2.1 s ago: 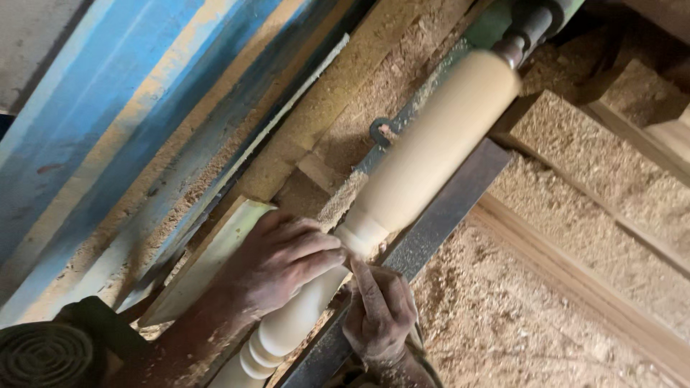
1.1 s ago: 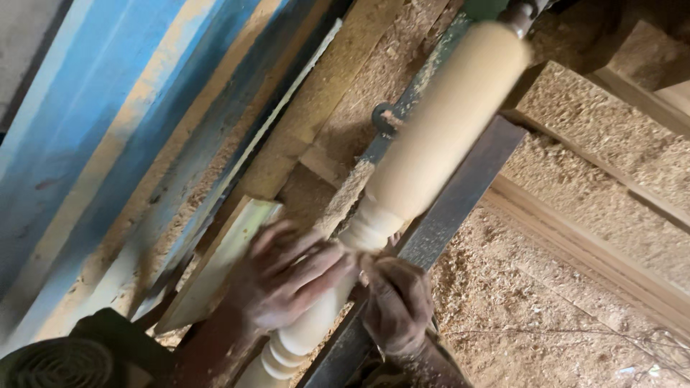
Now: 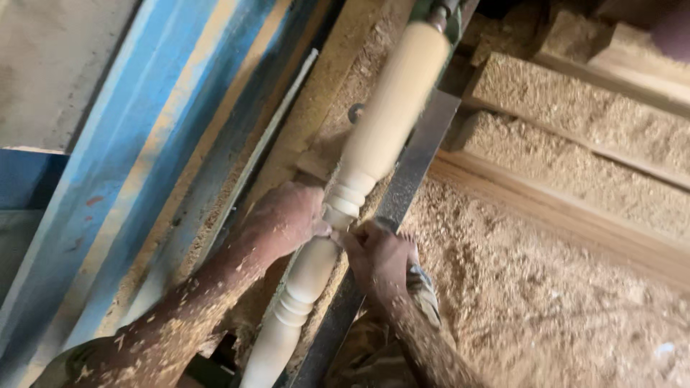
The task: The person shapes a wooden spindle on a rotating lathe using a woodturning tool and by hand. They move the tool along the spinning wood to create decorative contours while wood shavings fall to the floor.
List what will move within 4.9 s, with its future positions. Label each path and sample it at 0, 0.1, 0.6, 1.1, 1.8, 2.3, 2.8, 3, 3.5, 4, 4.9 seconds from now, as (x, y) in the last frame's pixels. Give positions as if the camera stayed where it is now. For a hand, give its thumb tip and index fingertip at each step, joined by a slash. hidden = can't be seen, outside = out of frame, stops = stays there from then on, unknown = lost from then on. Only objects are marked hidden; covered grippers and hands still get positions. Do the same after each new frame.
small folded strip of sandpaper: (334, 232) (333, 232) (342, 215) (340, 220) (352, 201) (341, 211) (354, 202) (352, 204) (345, 218) (356, 208) (358, 207)
left hand: (327, 230)/(314, 221) (329, 227)/(317, 212) (342, 210)/(337, 197) (343, 215)/(338, 197) (345, 200)/(329, 192) (333, 210)/(309, 205) (350, 193)/(329, 190) (348, 199)/(326, 195) (337, 213)/(319, 210) (347, 201)/(326, 200) (341, 191)/(333, 193)
right hand: (341, 233)/(353, 242) (342, 226)/(357, 240) (352, 217)/(363, 234) (350, 219)/(359, 236) (355, 205)/(366, 222) (346, 210)/(361, 220) (366, 198)/(379, 209) (359, 201)/(375, 216) (354, 211)/(368, 224) (361, 207)/(375, 218) (375, 202)/(383, 213)

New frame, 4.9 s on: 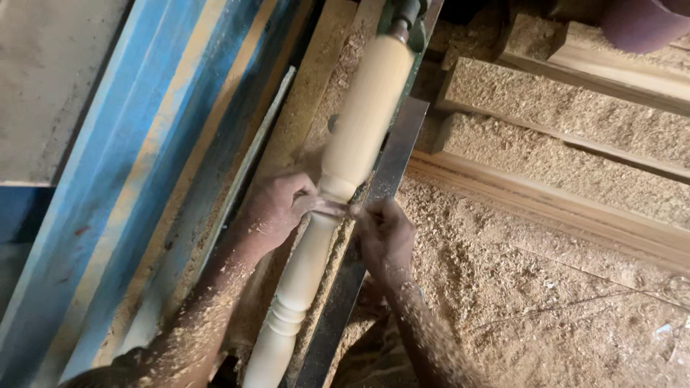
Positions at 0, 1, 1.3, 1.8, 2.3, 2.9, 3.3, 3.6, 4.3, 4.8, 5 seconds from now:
small folded strip of sandpaper: (341, 209) (331, 218) (336, 215) (336, 207) (322, 233) (348, 220) (344, 216) (335, 204) (323, 222) (338, 218) (342, 213)
left hand: (323, 195)/(316, 197) (322, 215)/(306, 212) (327, 210)/(315, 204) (324, 206)/(325, 192) (297, 234)/(282, 211) (317, 236)/(322, 222) (335, 213)/(328, 201) (318, 209)/(320, 202) (307, 239)/(311, 220) (327, 211)/(322, 203) (333, 213)/(306, 209)
right hand: (357, 203)/(365, 213) (334, 220)/(349, 230) (340, 212)/(354, 226) (352, 215)/(354, 209) (326, 238)/(322, 223) (348, 219)/(350, 228) (339, 213)/(349, 221) (344, 214)/(343, 207) (338, 226)/(329, 221) (344, 212)/(345, 216) (345, 214)/(351, 216)

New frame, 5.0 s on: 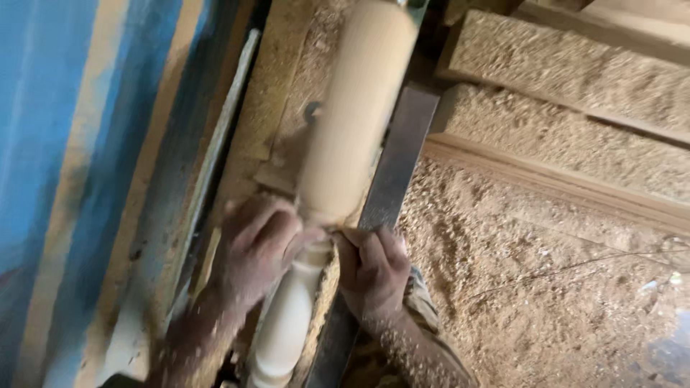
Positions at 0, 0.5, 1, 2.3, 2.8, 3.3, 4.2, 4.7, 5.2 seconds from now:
left hand: (325, 229)/(293, 228) (337, 230)/(325, 216) (307, 244)/(318, 231) (302, 242)/(322, 229) (300, 237)/(320, 229) (302, 233)/(318, 227) (298, 226)/(292, 221) (325, 225)/(315, 223) (315, 228)/(312, 229)
right hand: (340, 231)/(347, 233) (350, 235)/(353, 230) (337, 241)/(338, 232) (338, 243)/(340, 230) (335, 243)/(339, 230) (339, 241)/(342, 232) (323, 229)/(335, 230) (340, 219)/(353, 233) (335, 232)/(348, 240)

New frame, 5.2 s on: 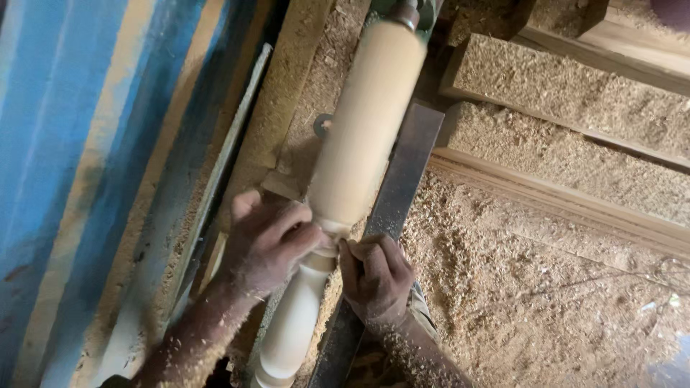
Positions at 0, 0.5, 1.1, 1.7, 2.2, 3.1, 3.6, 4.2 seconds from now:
small folded strip of sandpaper: (336, 242) (340, 243) (331, 243) (320, 249) (343, 251) (319, 259) (322, 282) (336, 253)
left hand: (321, 239)/(318, 239) (330, 244)/(319, 245) (300, 238)/(315, 236) (295, 259)/(304, 255) (322, 257)/(333, 240) (304, 278)/(308, 270) (307, 293)/(303, 279) (323, 267)/(321, 253)
right hand: (340, 243)/(352, 252) (342, 246)/(352, 254) (353, 252)/(343, 244) (341, 269)/(332, 254) (344, 257)/(354, 260) (334, 278)/(326, 262) (324, 284)/(334, 274) (342, 260)/(353, 265)

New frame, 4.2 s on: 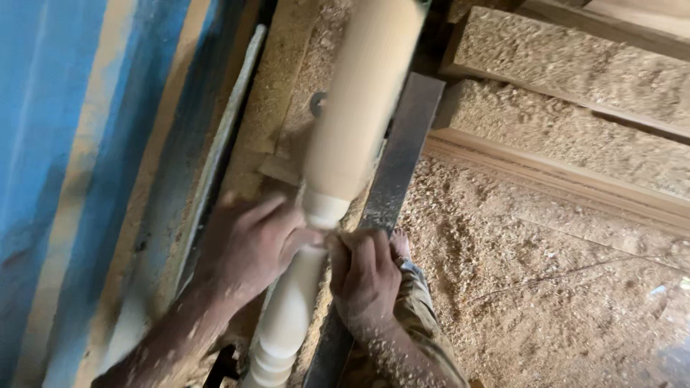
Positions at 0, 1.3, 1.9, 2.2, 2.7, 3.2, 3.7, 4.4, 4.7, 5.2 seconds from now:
small folded strip of sandpaper: (330, 235) (360, 297) (344, 341) (359, 317) (342, 329) (325, 348) (300, 343) (320, 363) (321, 340) (332, 351)
left hand: (317, 249)/(315, 235) (348, 290)/(329, 290) (324, 326)/(322, 338) (331, 305)/(334, 306) (310, 327)/(333, 323) (307, 359)/(317, 351) (284, 338)/(293, 341) (300, 360)/(306, 346) (296, 342)/(299, 339) (310, 332)/(308, 335)
right hand: (336, 241)/(347, 246) (363, 299)/(378, 304) (353, 354)/(362, 344) (362, 331)/(372, 331) (361, 335)/(349, 330) (357, 353)/(336, 355) (335, 368)/(314, 357) (320, 384)/(325, 370) (328, 352)/(336, 349) (324, 347)/(335, 351)

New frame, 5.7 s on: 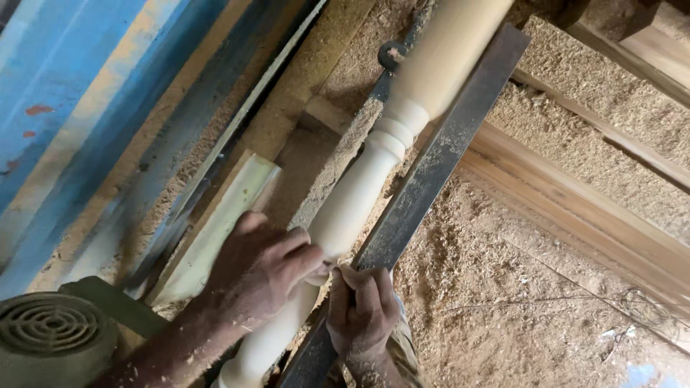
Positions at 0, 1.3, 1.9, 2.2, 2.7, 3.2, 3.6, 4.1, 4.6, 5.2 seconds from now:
small folded strip of sandpaper: (337, 266) (323, 262) (317, 276) (303, 279) (298, 283) (331, 279) (326, 277) (334, 258) (327, 272) (323, 289)
left hand: (305, 269)/(322, 257) (297, 263)/(313, 267) (295, 264)/(309, 272) (277, 286)/(291, 284) (281, 295)/(284, 288) (322, 275)/(317, 273) (315, 283)/(303, 274) (312, 259)/(316, 258) (297, 270)/(315, 268) (302, 292)/(303, 289)
right hand: (340, 268)/(346, 272) (341, 280)/(333, 269) (340, 286)/(325, 279) (326, 291)/(318, 287) (321, 293)/(310, 289) (334, 286)/(337, 284) (327, 285)/(334, 286) (348, 268)/(352, 257) (341, 286)/(335, 274) (328, 295)/(325, 287)

